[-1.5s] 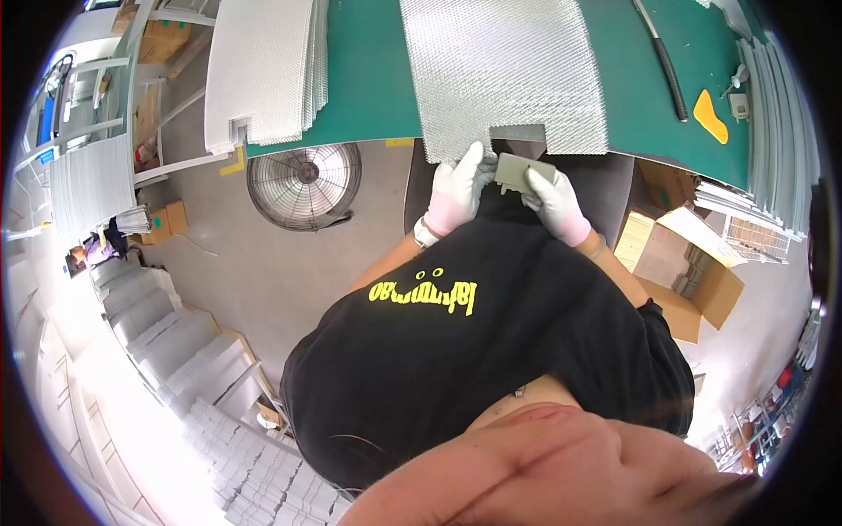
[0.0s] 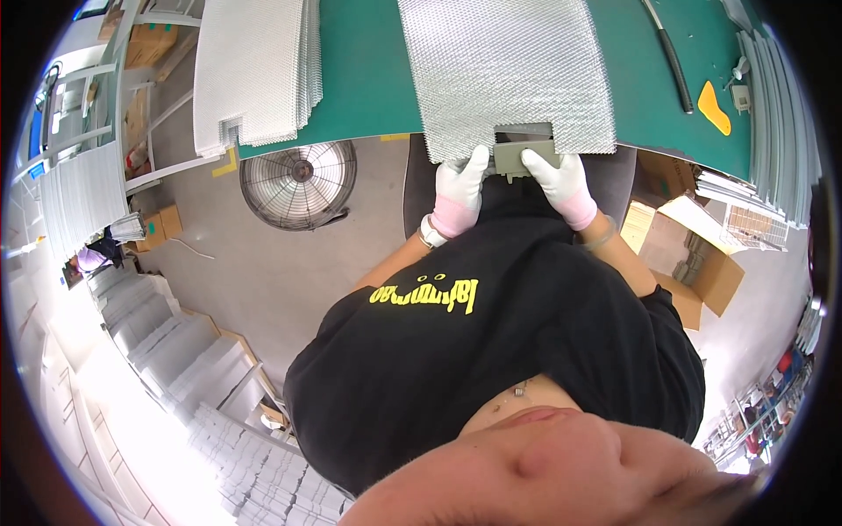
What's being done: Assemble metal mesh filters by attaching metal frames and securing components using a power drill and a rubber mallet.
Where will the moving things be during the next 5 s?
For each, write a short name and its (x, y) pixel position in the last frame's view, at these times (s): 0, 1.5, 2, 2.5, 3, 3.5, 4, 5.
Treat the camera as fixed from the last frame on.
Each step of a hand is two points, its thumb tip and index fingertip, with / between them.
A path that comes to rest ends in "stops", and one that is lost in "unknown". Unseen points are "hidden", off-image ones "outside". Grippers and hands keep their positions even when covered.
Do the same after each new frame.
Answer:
silver metal mesh sheet: (508, 72) (532, 82) (547, 80) (550, 76) (560, 84) (563, 83) (584, 28) (567, 36)
grey plastic latch: (524, 158) (572, 167) (579, 173) (568, 169) (569, 182) (563, 183) (556, 110) (536, 95)
left hand: (479, 146)/(497, 151) (579, 149)/(596, 102) (573, 155)/(593, 116) (566, 148)/(586, 113) (571, 164)/(593, 129) (575, 160)/(590, 132) (560, 102)/(582, 76) (433, 140)/(445, 134)
right hand: (523, 153)/(518, 140) (595, 154)/(577, 149) (585, 155)/(578, 155) (571, 145)/(565, 145) (598, 161)/(579, 164) (586, 158)/(569, 155) (636, 167)/(647, 164) (731, 223)/(727, 204)

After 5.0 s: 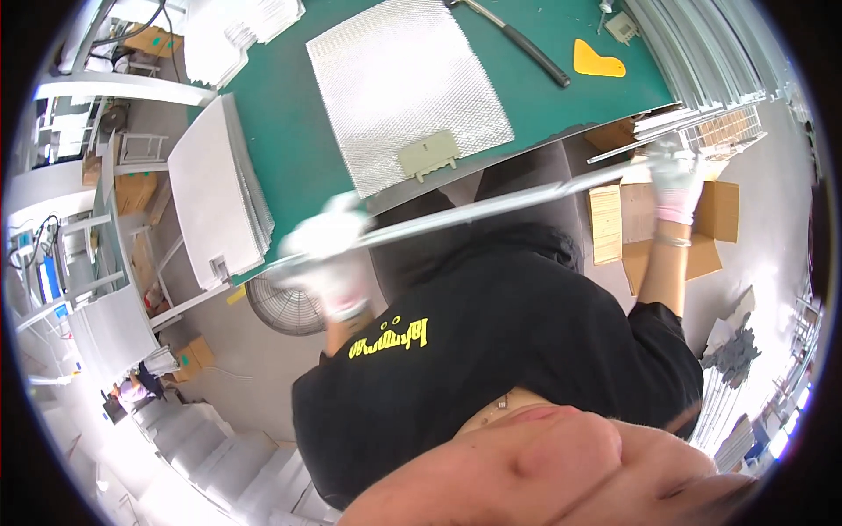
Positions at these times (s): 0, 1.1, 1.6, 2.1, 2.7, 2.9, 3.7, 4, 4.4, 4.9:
silver metal mesh sheet: (407, 92) (407, 92) (407, 92) (345, 85) (361, 71) (366, 71) (361, 63) (358, 61) (353, 64) (352, 73)
grey plastic latch: (428, 154) (428, 154) (428, 154) (350, 135) (375, 114) stops
aluminium frame strip: hidden (504, 121) (477, 135) (485, 132) (485, 131) (488, 130) (482, 125) (481, 120) (478, 120) (483, 128)
left hand: (341, 240)/(357, 228) (467, 150)/(493, 146) (461, 160)/(482, 150) (399, 107)/(422, 91) (438, 85)/(450, 77) (447, 86)/(449, 78) (435, 80)/(444, 71) (446, 76)/(447, 70) (433, 73)/(436, 68) (428, 71)/(436, 71)
right hand: (677, 147)/(664, 132) (507, 141)/(494, 119) (483, 157)/(475, 121) (495, 154)/(485, 116) (499, 153)/(484, 120) (497, 158)/(487, 121) (493, 161)/(488, 125) (490, 153)/(487, 117) (484, 156)/(481, 121) (491, 162)/(489, 126)

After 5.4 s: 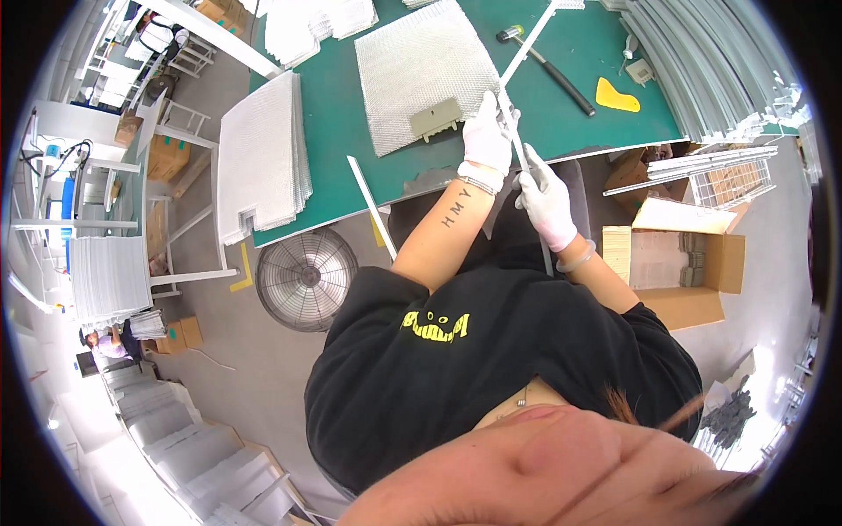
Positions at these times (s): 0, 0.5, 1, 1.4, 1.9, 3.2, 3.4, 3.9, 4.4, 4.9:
silver metal mesh sheet: (425, 72) (427, 76) (424, 74) (425, 70) (419, 72) (421, 79) (435, 72) (421, 48) (314, 23) outside
grey plastic latch: (435, 118) (439, 123) (432, 117) (431, 114) (425, 116) (441, 118) (455, 114) (465, 124) (410, 151) (421, 11)
aluminium frame strip: (518, 147) (524, 147) (529, 138) (522, 138) (518, 137) (548, 173) (558, 165) (569, 170) (543, 147) (535, 66)
left hand: (484, 94)/(500, 95) (487, 98)/(502, 102) (496, 103)/(501, 102) (502, 110)/(503, 103) (498, 106)/(505, 102) (373, 139)/(386, 120) (392, 142)/(378, 117) (369, 164)/(357, 138) (305, 236)/(282, 224) (284, 78)/(261, 70)
right hand: (521, 175)/(523, 147) (531, 178)/(530, 155) (535, 164)/(533, 138) (529, 163)/(527, 140) (524, 163)/(523, 140) (497, 94)/(502, 99) (519, 91)/(517, 92) (548, 92)/(539, 82) (517, 88)/(498, 59) outside

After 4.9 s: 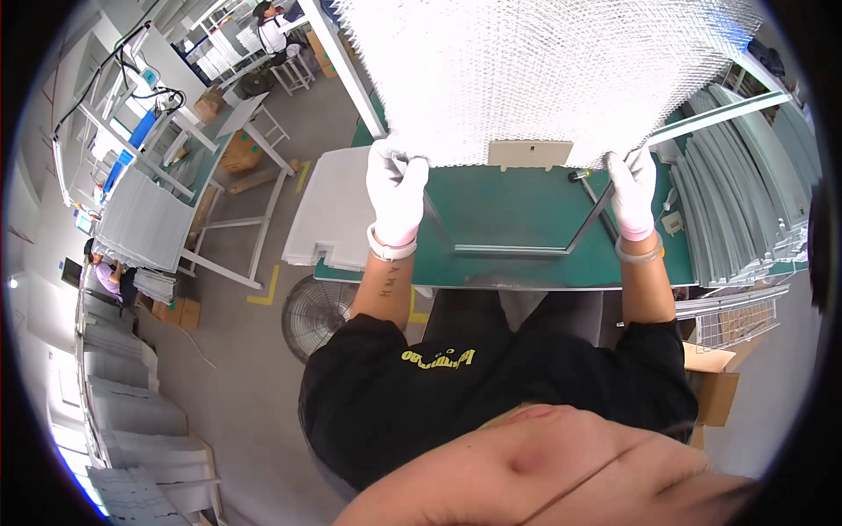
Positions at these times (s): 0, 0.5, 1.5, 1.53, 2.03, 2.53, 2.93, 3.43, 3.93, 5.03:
silver metal mesh sheet: (533, 66) (538, 65) (523, 108) (524, 111) (527, 145) (524, 204) (529, 191) (532, 312) (526, 319) (528, 320)
grey plastic latch: (530, 154) (539, 149) (520, 206) (521, 207) (522, 210) (518, 242) (518, 242) (519, 242) (513, 248) (519, 249)
aluminium frame strip: (592, 217) (595, 207) (611, 181) (611, 184) (590, 207) (623, 198) (597, 193) (599, 268) (596, 274) (602, 278)
left hand: (419, 161)/(406, 147) (446, 156)/(441, 136) (468, 202)/(462, 181) (469, 208)/(464, 185) (452, 177)/(439, 186) (469, 228)/(463, 212) (446, 194)/(439, 175) (466, 287)/(488, 262) (468, 282)/(489, 263) (460, 266)/(467, 260)
right hand: (606, 151)/(608, 128) (607, 152)/(608, 134) (578, 200)/(578, 182) (577, 205)/(576, 186) (608, 162)/(614, 165) (582, 217)/(583, 198) (625, 164)/(617, 164) (641, 345)/(641, 332) (640, 347)/(628, 336) (646, 356)/(634, 331)

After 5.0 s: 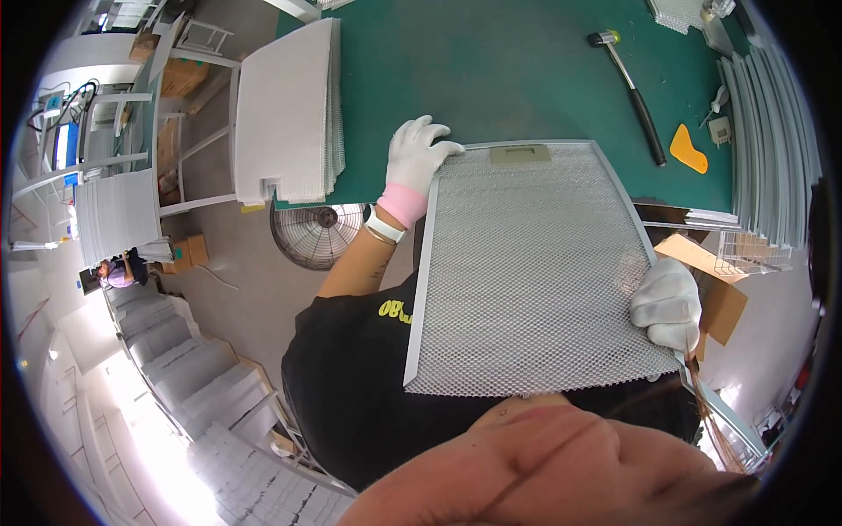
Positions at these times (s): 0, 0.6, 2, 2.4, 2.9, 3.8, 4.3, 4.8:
silver metal mesh sheet: (533, 260) (542, 206) (532, 84) (530, 92) (528, 127) (492, 105) (509, 98) (402, 47)
grey plastic latch: (520, 155) (525, 162) (519, 155) (518, 166) (514, 188) (490, 192) (494, 180) hidden
aluminium frame strip: (634, 217) (652, 179) (654, 129) (655, 131) (660, 170) (638, 176) (651, 135) (402, 15)
left hand: (444, 157)/(453, 148) (416, 255)/(410, 237) (381, 46)/(368, 35) (383, 60)/(385, 45) (412, 86)/(395, 53) (342, 54)/(303, 30) (337, 49)/(310, 21) (598, 71)/(647, 69)
right hand: (660, 367)/(658, 332) (723, 263)/(704, 189) unknown

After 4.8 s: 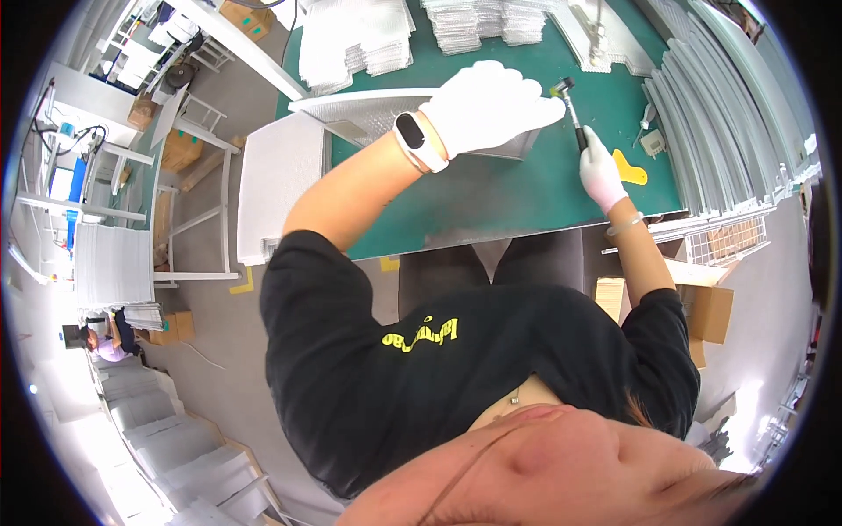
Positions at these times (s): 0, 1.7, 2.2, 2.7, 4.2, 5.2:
silver metal mesh sheet: (382, 118) (444, 96) (404, 109) stops
grey plastic latch: hidden (380, 95) (348, 114) stops
aluminium frame strip: (382, 95) (447, 62) (404, 74) (368, 73) (403, 74) (398, 77)
black-handled rubber mallet: (578, 128) (579, 151) stops
power drill with grey screw feeder: (592, 21) hidden hidden (481, 29) (515, 20) (533, 17)
left hand: (520, 115)/(556, 102) (538, 92)/(520, 81) (552, 86)/(534, 82) (553, 97)/(544, 95) (547, 98)/(542, 84) (542, 99)/(533, 85)

